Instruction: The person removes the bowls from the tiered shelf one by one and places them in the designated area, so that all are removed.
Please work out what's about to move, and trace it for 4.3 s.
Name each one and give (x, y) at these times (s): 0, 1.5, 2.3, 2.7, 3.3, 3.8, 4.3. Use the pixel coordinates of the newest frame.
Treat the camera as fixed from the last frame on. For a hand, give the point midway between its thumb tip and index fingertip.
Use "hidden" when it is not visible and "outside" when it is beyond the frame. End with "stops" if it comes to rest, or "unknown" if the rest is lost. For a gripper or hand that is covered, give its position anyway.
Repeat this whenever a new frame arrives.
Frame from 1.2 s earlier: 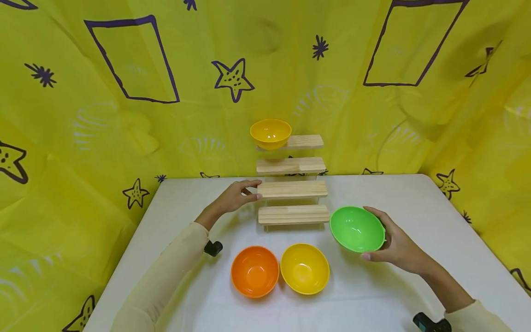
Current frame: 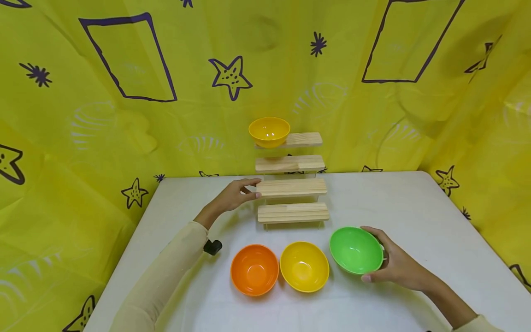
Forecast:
green plastic bowl: (357, 251) (354, 260) stops
right hand: (367, 252) (364, 262) (365, 261) (370, 259) (384, 235) (373, 210) (359, 181)

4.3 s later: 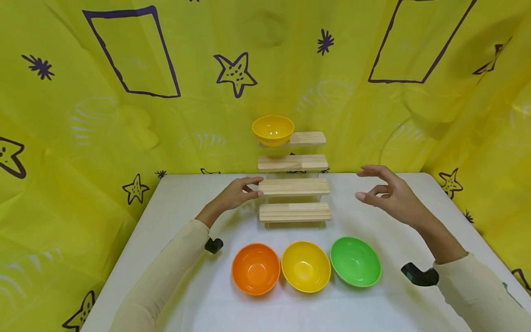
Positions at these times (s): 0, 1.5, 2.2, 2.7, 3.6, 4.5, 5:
yellow plastic bowl: (273, 131) (273, 131) (273, 131) (274, 131) (276, 131) (281, 133) (291, 139)
right hand: (363, 182) (296, 129) (281, 129) (282, 126) (285, 128) (292, 132) (302, 138)

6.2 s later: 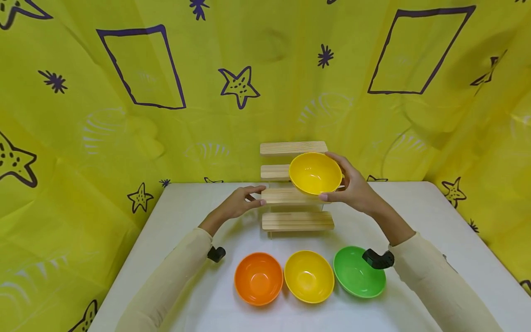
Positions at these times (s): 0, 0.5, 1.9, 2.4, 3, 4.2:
yellow plastic bowl: (315, 173) (330, 189) (372, 226) (392, 240) (406, 255) (408, 265)
right hand: (327, 174) (341, 190) (385, 228) (404, 241) (417, 254) (423, 268)

